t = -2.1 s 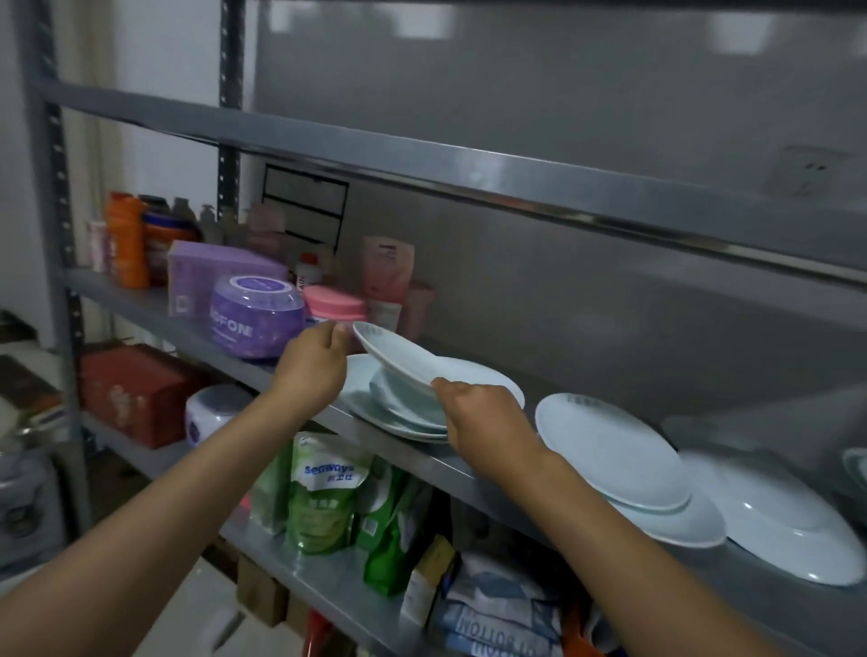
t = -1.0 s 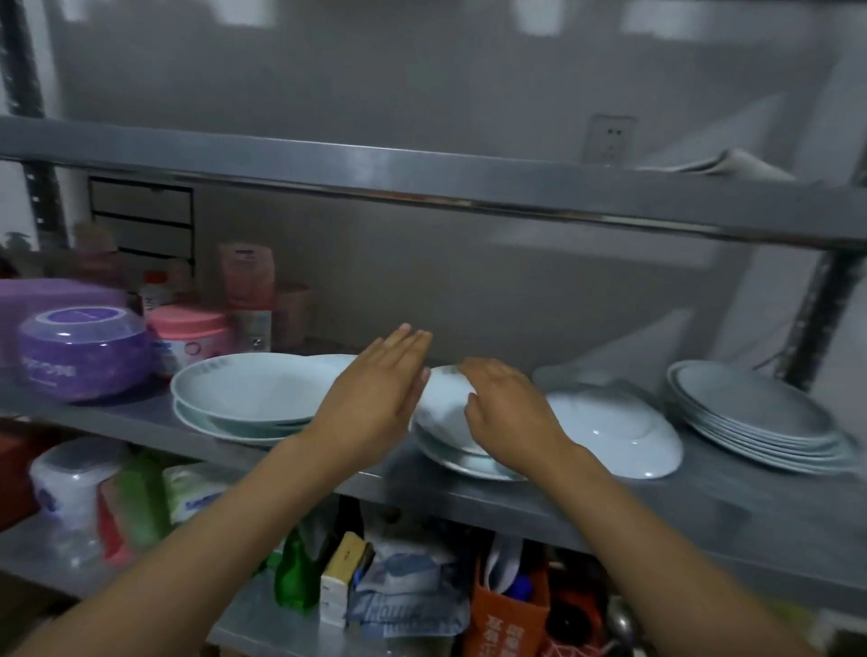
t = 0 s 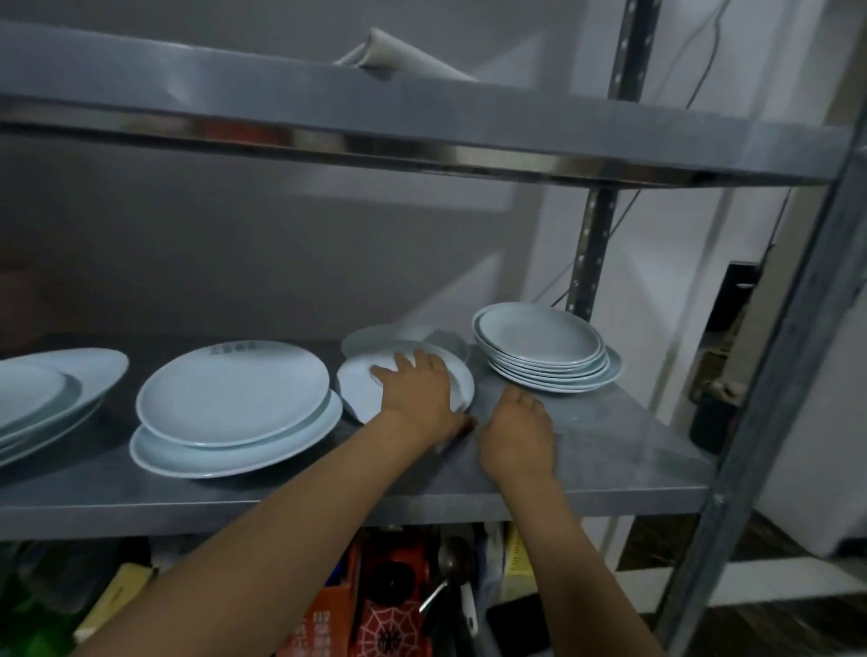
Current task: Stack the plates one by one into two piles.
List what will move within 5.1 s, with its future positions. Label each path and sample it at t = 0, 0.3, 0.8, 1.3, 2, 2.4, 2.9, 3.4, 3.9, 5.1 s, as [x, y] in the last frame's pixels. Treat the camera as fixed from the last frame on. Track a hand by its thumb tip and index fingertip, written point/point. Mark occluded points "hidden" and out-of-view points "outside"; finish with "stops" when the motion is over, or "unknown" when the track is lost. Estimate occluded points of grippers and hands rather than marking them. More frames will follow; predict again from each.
pale blue plate: [400, 382] [390, 375] [402, 350] [382, 287] [236, 324] [239, 387] [249, 407] [233, 407] stops
left hand: [472, 418]/[427, 355] [465, 400]/[458, 368] [461, 352]/[472, 337] [320, 280]/[335, 243] [156, 341]/[169, 319] [123, 326]/[144, 349] [209, 355]/[230, 340] [312, 358]/[318, 361] [405, 389]/[415, 373] [405, 368]/[390, 368]
right hand: [485, 420]/[509, 398] [494, 420]/[511, 395] [501, 418]/[510, 399] [480, 428]/[480, 388] [324, 407]/[276, 373] [327, 434]/[290, 428] [333, 444]/[299, 446] [405, 428]/[363, 390] [474, 414]/[458, 385] [485, 413]/[486, 397]

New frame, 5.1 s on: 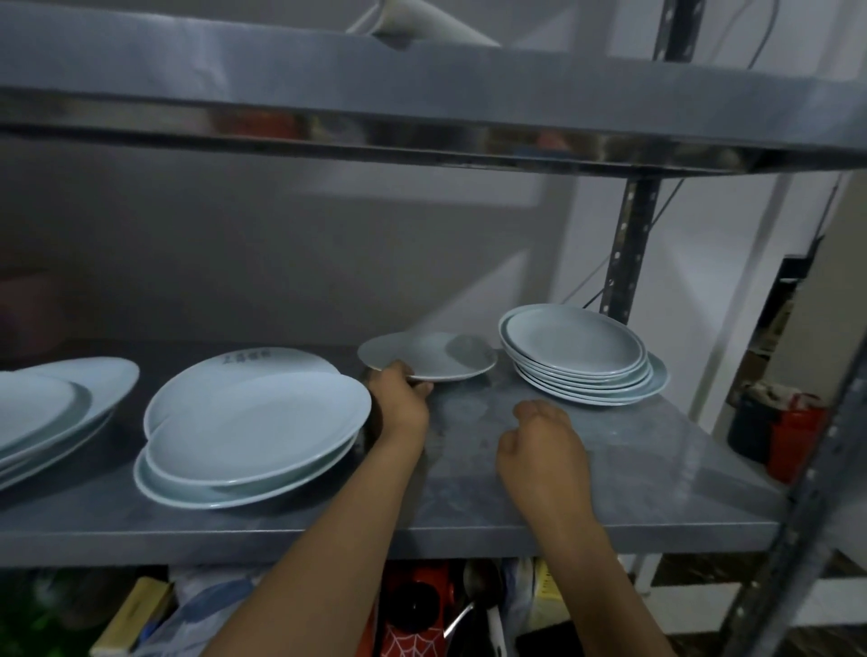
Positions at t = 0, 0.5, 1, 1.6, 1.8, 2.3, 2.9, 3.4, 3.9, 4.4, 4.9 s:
pale blue plate: [428, 355] [439, 359] [451, 333] [244, 283] [148, 300] [105, 360] [129, 369] [60, 388] stops
left hand: [426, 380]/[411, 380] [436, 384]/[433, 369] [433, 352]/[435, 316] [144, 318]/[126, 259] outside outside outside [241, 338]/[237, 279] [538, 382]/[531, 337] [553, 382]/[561, 342] [550, 398]/[559, 380]
right hand: [516, 434]/[516, 414] [516, 433]/[514, 423] [503, 418]/[508, 391] [259, 341]/[239, 339] [135, 342]/[132, 346] [108, 446]/[31, 445] [27, 431]/[7, 421] [370, 363]/[353, 315] [605, 419]/[598, 381] [624, 418]/[617, 402] [630, 415]/[619, 413]

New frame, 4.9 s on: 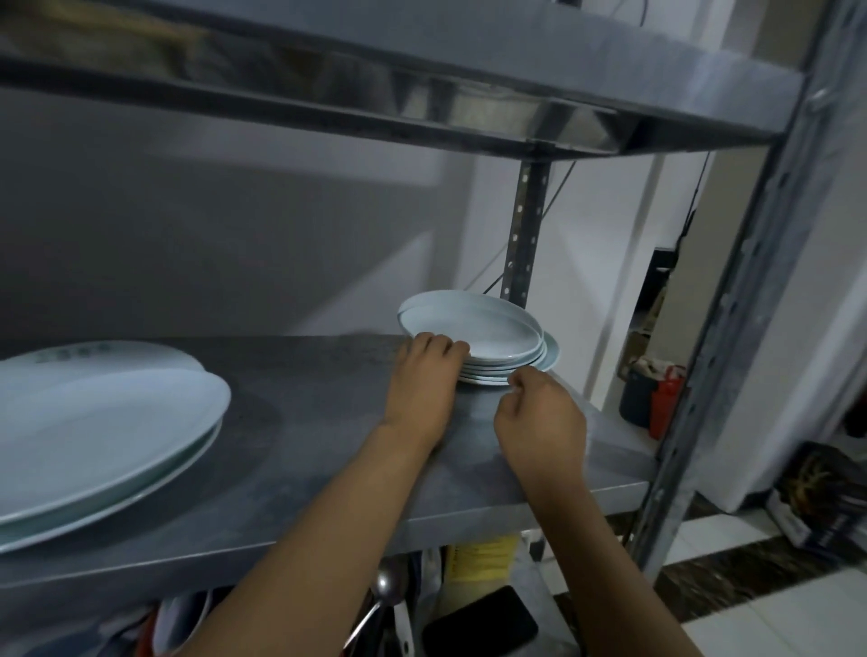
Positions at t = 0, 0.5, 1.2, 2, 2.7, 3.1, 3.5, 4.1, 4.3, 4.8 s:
pale blue plate: [473, 325] [458, 317] [212, 275] [152, 374] [81, 397] stops
pale blue plate: hidden hidden [472, 332] [472, 332] [472, 332] [472, 332] [472, 332] [465, 331] [466, 331] [427, 303]
left hand: [445, 381]/[455, 362] [404, 385]/[433, 346] [20, 361]/[77, 336] outside [120, 358]/[147, 281] [396, 385]/[403, 348] [435, 373]/[446, 325] [419, 387]/[425, 377] [413, 374]/[426, 360] [359, 339]/[367, 332]
right hand: [520, 392]/[511, 392] [528, 394]/[527, 374] [289, 298]/[282, 306] [216, 357]/[207, 353] [304, 353]/[311, 354] [476, 405]/[476, 410] [497, 404]/[491, 394] [504, 403]/[497, 409] [505, 398]/[499, 405] [462, 386]/[539, 328]

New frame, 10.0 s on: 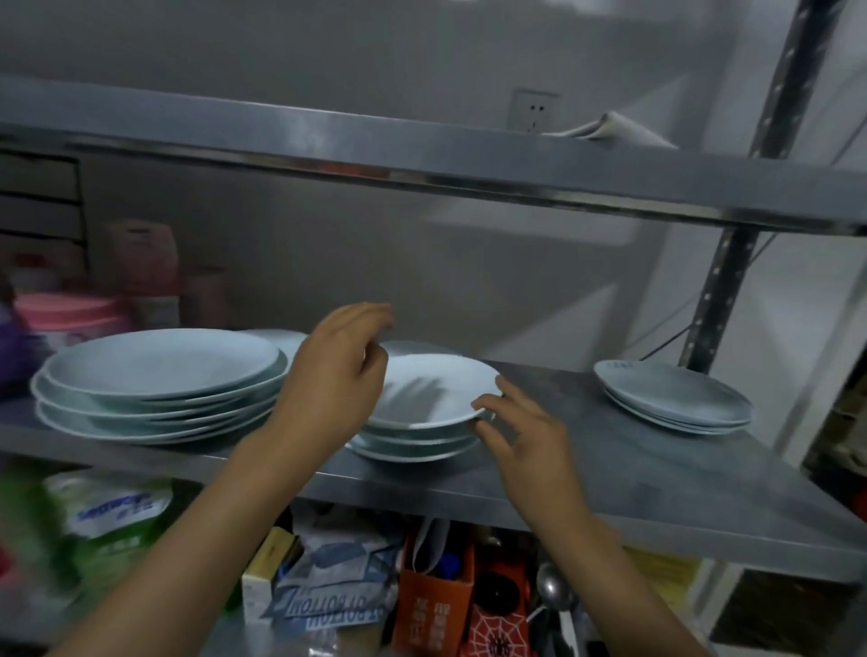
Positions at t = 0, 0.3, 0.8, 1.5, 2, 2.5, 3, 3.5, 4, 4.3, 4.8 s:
pale blue plate: [425, 390] [453, 396] [432, 394] stops
pale blue plate: [673, 392] [673, 392] [673, 392] [673, 392] [671, 391] [681, 385] [553, 327] [300, 315] [267, 343] [272, 344] [239, 345]
left hand: [363, 345]/[387, 319] [410, 356]/[439, 324] [561, 409]/[591, 369] [628, 427]/[652, 394] [629, 409]/[649, 398] [643, 415]/[656, 403] [519, 346]/[537, 326] [167, 329]/[188, 287] [145, 357]/[165, 322] [187, 363]/[205, 330] [387, 366]/[405, 335]
right hand: [478, 426]/[470, 411] [485, 426]/[479, 396] [641, 434]/[647, 397] [707, 456]/[749, 411] [708, 451]/[777, 403] [732, 427]/[858, 407] [601, 380]/[621, 369] [281, 346]/[309, 341] [225, 374]/[256, 357] [247, 372]/[269, 336] [443, 366]/[446, 322]

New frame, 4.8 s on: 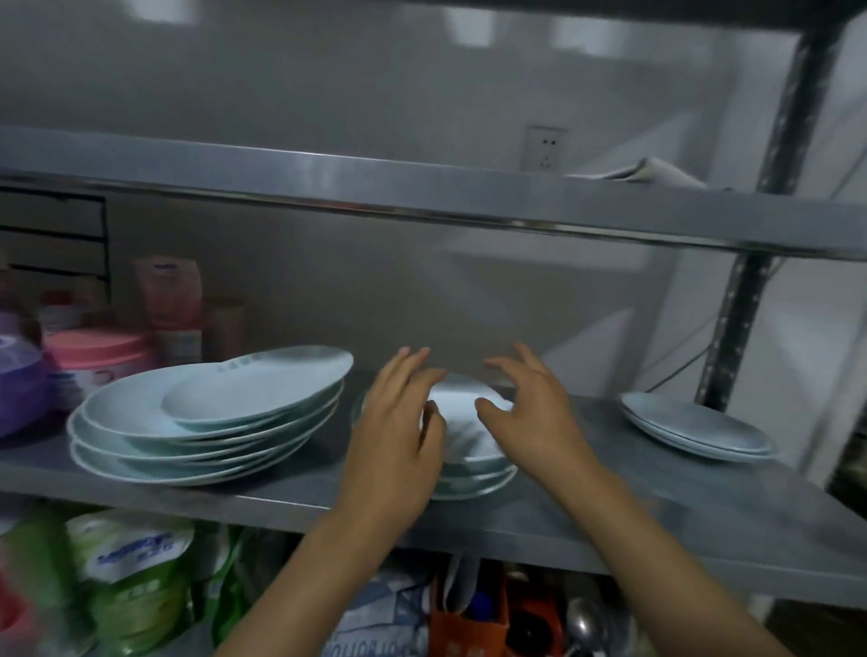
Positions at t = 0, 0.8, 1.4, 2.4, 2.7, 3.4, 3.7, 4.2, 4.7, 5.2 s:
pale blue plate: [696, 421] [696, 421] [688, 423] [674, 376] [542, 342] [449, 383] [446, 394] [424, 396] stops
left hand: [430, 402]/[447, 371] [653, 466]/[671, 430] [655, 455]/[676, 434] [641, 428]/[668, 407] [524, 378]/[535, 369] [368, 406]/[381, 400] [405, 413]/[417, 397] [527, 450]/[549, 418] [629, 475]/[646, 438] [681, 450]/[699, 412]
right hand: [481, 400]/[481, 355] [723, 499]/[734, 463] [732, 492]/[749, 461] [761, 439]/[772, 412] [611, 400]/[616, 385] [468, 414]/[481, 402] [478, 440]/[482, 429] [581, 433]/[567, 414] [724, 473]/[705, 455] [733, 490]/[767, 471]

